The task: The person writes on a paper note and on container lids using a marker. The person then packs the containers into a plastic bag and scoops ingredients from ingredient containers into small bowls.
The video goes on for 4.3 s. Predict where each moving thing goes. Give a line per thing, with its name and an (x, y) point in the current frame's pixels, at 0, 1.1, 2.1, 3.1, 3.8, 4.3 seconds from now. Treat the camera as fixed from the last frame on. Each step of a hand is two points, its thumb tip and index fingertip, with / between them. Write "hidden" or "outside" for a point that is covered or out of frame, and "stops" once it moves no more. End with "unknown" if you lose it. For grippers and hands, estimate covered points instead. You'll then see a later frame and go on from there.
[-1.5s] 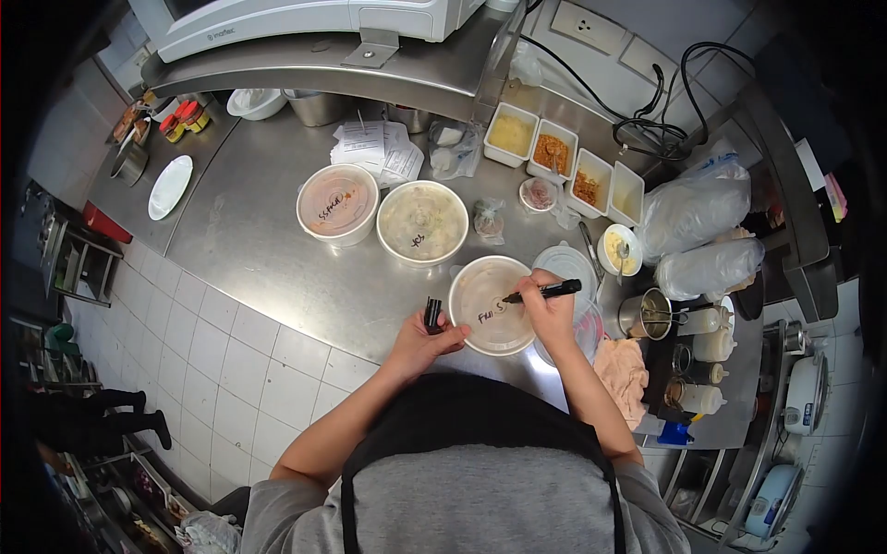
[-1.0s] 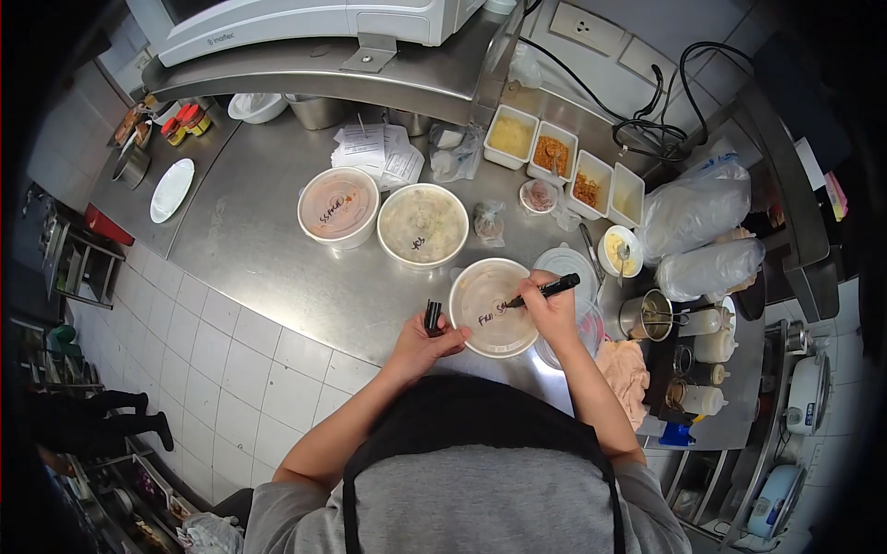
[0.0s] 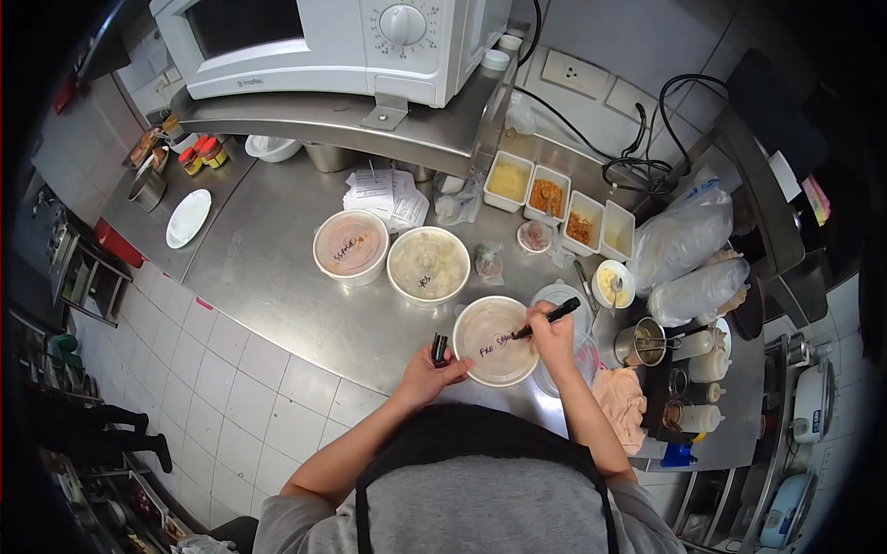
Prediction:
black marker: (549, 317) (536, 370) (784, 406) (728, 397) hidden hidden
black marker cap: (439, 350) (486, 365) hidden hidden hidden hidden
lidded paper tub with beige food: (496, 341) (498, 336) (484, 335) (431, 240) (426, 234) (426, 234)
left hand: (469, 362)/(448, 361) (489, 375)/(489, 358) (438, 315)/(454, 303) (374, 228)/(385, 223) (364, 333)/(366, 324) (377, 348)/(379, 343)
right hand: (533, 307)/(534, 326) (526, 368)/(521, 367) (783, 396)/(779, 397) (742, 393)/(742, 393) (625, 424)/(629, 424) (522, 455)/(530, 444)

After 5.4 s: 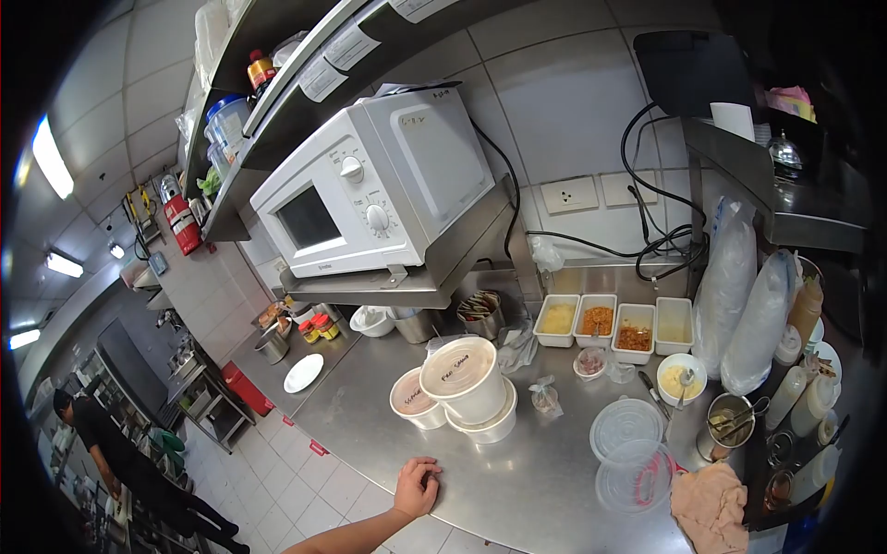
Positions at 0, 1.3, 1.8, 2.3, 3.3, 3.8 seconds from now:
red carrier bag: hidden hidden outside outside outside (382, 502)

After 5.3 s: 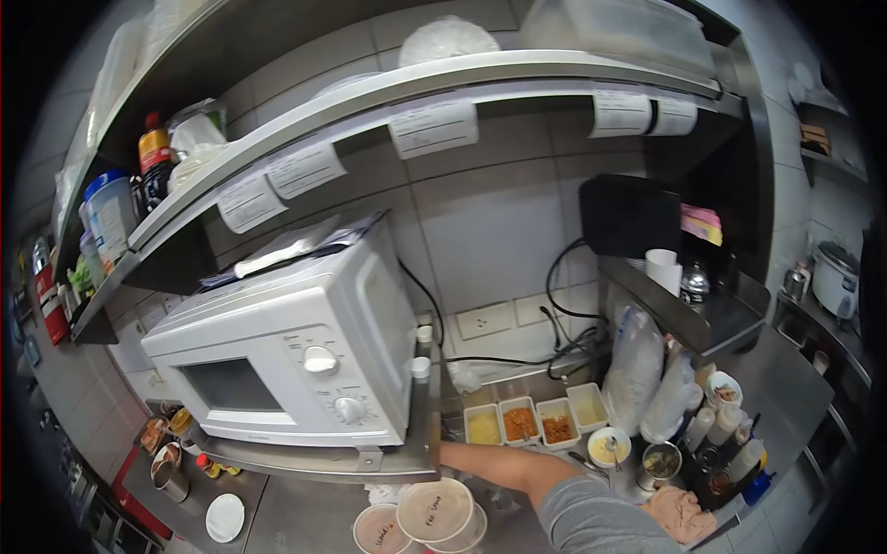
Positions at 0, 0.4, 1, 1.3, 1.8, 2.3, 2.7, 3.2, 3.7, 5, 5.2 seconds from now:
lidded paper tub with beige food: (435, 510) (435, 510) (435, 510) (435, 510) (431, 508) (480, 538) outside outside (538, 547) outside outside
lidded paper tub with yellowish food: (464, 535) (464, 535) (464, 535) (464, 535) (455, 529) outside hidden hidden hidden hidden hidden

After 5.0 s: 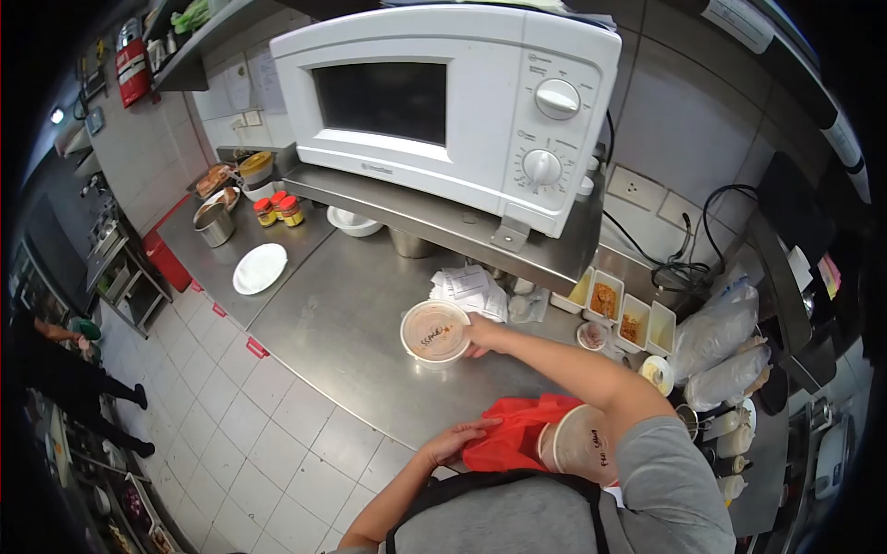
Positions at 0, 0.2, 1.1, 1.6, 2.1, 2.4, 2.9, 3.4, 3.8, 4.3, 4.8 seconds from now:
lidded paper tub with beige food: (588, 443) (588, 443) (588, 443) (588, 443) (588, 443) (588, 443) (588, 443) (588, 443) (588, 443) (588, 443) (590, 475)
lidded paper tub with pinkish food: (435, 331) (440, 341) (496, 420) (522, 433) (522, 433) (522, 433) (522, 433) (522, 433) (522, 433) (522, 433) hidden
red carrier bag: (520, 436) (514, 434) (551, 421) (561, 436) (542, 431) (527, 430) (522, 427) (527, 429) (532, 426) (554, 452) (609, 476)
small clear condiment packet: (554, 362) (554, 362) (554, 362) (554, 362) (564, 351) (558, 382) (531, 389) hidden hidden hidden hidden
left hand: (484, 434)/(501, 423) (478, 436)/(497, 416) (469, 399)/(500, 375) (466, 411)/(500, 373) (515, 395)/(529, 361) (520, 374)/(512, 361) (524, 360)/(521, 351) (538, 364)/(536, 354) (521, 383)/(523, 366) (513, 441)/(530, 396) (587, 503)/(638, 424)
right hand: (465, 328)/(461, 320) (473, 340)/(465, 328) (516, 438)/(502, 426) (553, 356)/(546, 350) (564, 383)/(552, 353) (567, 406)/(546, 386) (540, 403)/(524, 400) (536, 426)/(511, 416) (535, 406)/(521, 397) (623, 445)/(634, 416) (606, 465)/(599, 420)

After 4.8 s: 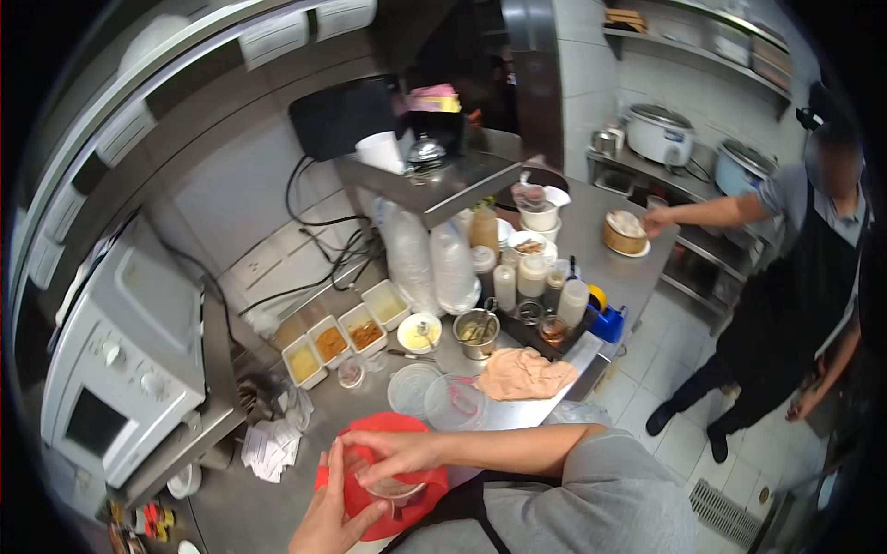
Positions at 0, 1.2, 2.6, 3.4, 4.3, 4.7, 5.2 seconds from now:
lidded paper tub with beige food: (394, 481) hidden hidden hidden (359, 446) stops
red carrier bag: (381, 478) (705, 254) (624, 120) (445, 440) (346, 474) stops
left hand: (390, 509)/(336, 440) (459, 308)/(435, 271) (425, 202)/(418, 175) (447, 412)/(424, 409) (258, 532)/(214, 515) (232, 501)/(223, 490) (199, 444)/(186, 444)
right hand: (364, 478)/(333, 457) (784, 157)/(740, 130) (665, 60)/(639, 47) (448, 361)/(349, 355) (117, 301)/(93, 290) (58, 283)/(50, 276) (330, 457)/(324, 467)

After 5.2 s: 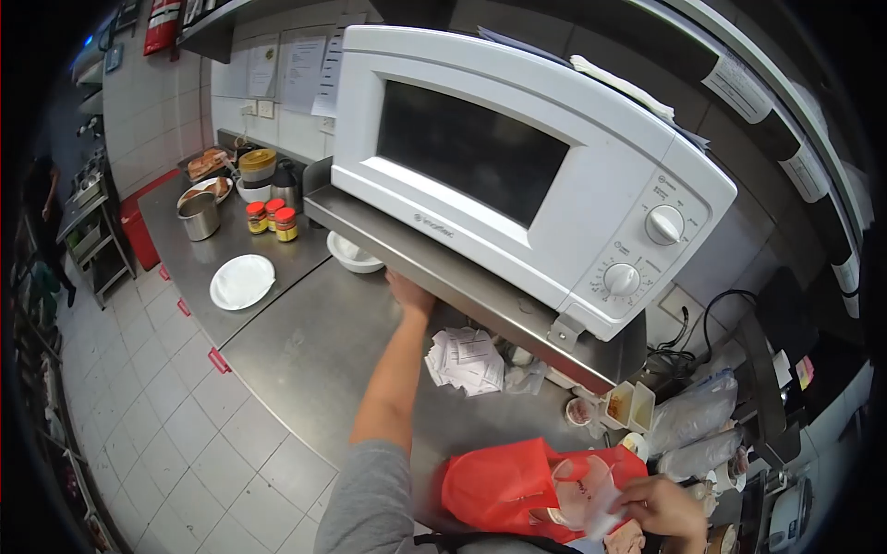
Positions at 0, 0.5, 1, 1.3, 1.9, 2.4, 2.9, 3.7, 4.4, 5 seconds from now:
red carrier bag: (534, 489) (534, 489) (534, 489) (545, 488) (547, 493) (556, 498) (728, 538) (780, 490) (762, 458) (762, 458)
white napkin and cutlery packet: (604, 507) (617, 507) (632, 508) (552, 491) (554, 501) hidden hidden hidden hidden hidden
left hand: (430, 274)/(418, 256) (420, 288)/(411, 268) (568, 529)/(595, 496) (492, 488)/(507, 469) (521, 499)/(552, 482) (607, 469)/(633, 465) (696, 467)/(706, 447) (660, 495)/(656, 487) (657, 510)/(656, 502) (649, 505)/(647, 495)
right hand: (634, 511)/(615, 508) (518, 526)/(512, 524) (626, 489)/(641, 462) (546, 496)/(549, 478) (622, 494)/(660, 459) (589, 499)/(603, 460) unknown

